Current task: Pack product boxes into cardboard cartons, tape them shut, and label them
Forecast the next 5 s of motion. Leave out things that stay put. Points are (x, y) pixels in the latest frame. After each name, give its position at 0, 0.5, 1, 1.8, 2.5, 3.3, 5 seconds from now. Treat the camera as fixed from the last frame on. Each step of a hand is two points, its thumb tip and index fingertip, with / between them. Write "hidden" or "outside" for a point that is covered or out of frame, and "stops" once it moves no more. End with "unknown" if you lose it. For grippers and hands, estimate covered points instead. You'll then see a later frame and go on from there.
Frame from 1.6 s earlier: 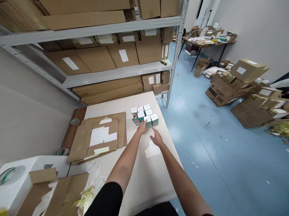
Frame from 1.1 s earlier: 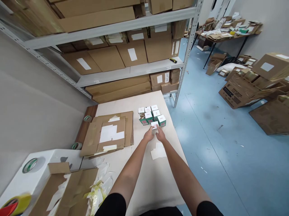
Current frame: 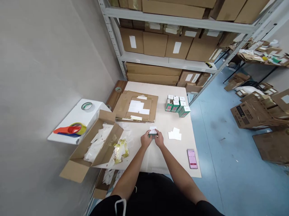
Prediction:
small green and white product box: (153, 132) (150, 136) (150, 136) stops
left hand: (150, 136)/(151, 130) (147, 138)/(149, 132) (148, 140)/(150, 133) (148, 141)/(149, 137) (146, 141)/(147, 136) (147, 132)/(147, 132) (147, 143)/(147, 133)
right hand: (156, 136)/(155, 129) (153, 144)/(152, 134) (152, 146)/(154, 136) (151, 146)/(150, 136) (147, 147)/(150, 136) (149, 146)/(150, 136) (152, 137)/(154, 135)

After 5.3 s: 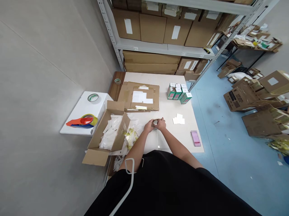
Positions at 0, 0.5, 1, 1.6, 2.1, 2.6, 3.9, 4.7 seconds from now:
pink tumbler: (155, 123) (157, 119) (160, 112) (157, 112) (159, 109) (160, 108) (160, 103) (161, 106)
left hand: (155, 127)/(155, 120) (155, 128)/(153, 119) (151, 119)/(147, 110) (161, 112)/(153, 96) (163, 107)/(150, 93) (164, 106)/(150, 92) (164, 99)/(153, 86) (164, 101)/(157, 89)
right hand: (154, 126)/(156, 121) (157, 116)/(159, 111) (165, 104)/(170, 97) (161, 112)/(162, 101) (156, 118)/(162, 105) (157, 116)/(165, 102) stops

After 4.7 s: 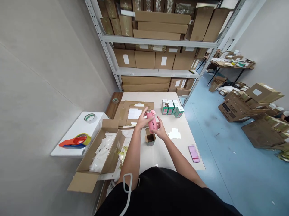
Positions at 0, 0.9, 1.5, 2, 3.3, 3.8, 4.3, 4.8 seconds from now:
small green and white product box: (150, 139) (151, 140) (150, 139) (150, 140) (150, 139) (150, 139) (150, 139) (146, 134)
pink tumbler: (152, 121) (151, 135) (150, 138) hidden hidden hidden hidden hidden
left hand: (154, 116)/(148, 106) (151, 135)/(152, 129) (146, 135)/(145, 132) unknown
right hand: (151, 130)/(157, 116) (157, 142)/(154, 137) (157, 143)/(154, 138) (155, 146)/(152, 138) (153, 141)/(152, 139) (155, 142)/(152, 140) (153, 143)/(151, 141) (150, 141)/(148, 134)

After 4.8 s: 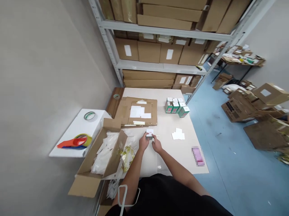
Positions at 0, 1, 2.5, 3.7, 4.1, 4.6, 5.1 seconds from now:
orange and blue tape dispenser: (76, 142) (76, 142) (160, 135) (186, 156) stops
left hand: (148, 139)/(149, 134) (110, 141)/(108, 135) (137, 127)/(135, 123) (154, 133)/(151, 128) (127, 121)/(126, 117) (123, 118)/(122, 115) (123, 118)/(120, 115)
right hand: (154, 143)/(152, 134) (127, 142)/(124, 138) (159, 143)/(159, 138) (170, 141)/(170, 133) (154, 128)/(155, 122) (145, 121)/(146, 117) (145, 124)/(147, 119)

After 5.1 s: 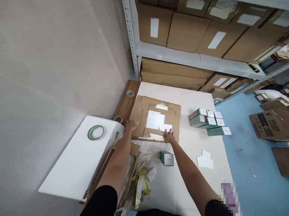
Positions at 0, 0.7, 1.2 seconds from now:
cardboard carton with white labels: (153, 120) (157, 116) (174, 109)
left hand: (137, 126)/(134, 120) (136, 116)/(135, 112) (146, 112)/(144, 105)
right hand: (164, 137)/(166, 130) (172, 128)/(176, 124) unknown

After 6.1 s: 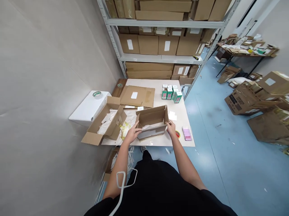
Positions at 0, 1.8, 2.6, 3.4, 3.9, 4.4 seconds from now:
orange and blue tape dispenser: (177, 134) (177, 134) (175, 131) (179, 134) (186, 123) (181, 121)
cardboard carton with white labels: (152, 122) (153, 126) (151, 124) (154, 124) (154, 126) (157, 127)
left hand: (142, 131)/(143, 130) (145, 120)/(144, 112) (146, 124)/(141, 119) (148, 124)/(144, 120) (147, 125)/(145, 120) (152, 125)/(149, 120)
right hand: (166, 123)/(165, 120) (163, 127)/(170, 120) (173, 127)/(175, 125) (176, 131)/(175, 133) (183, 127)/(184, 128) (178, 124)/(178, 125)

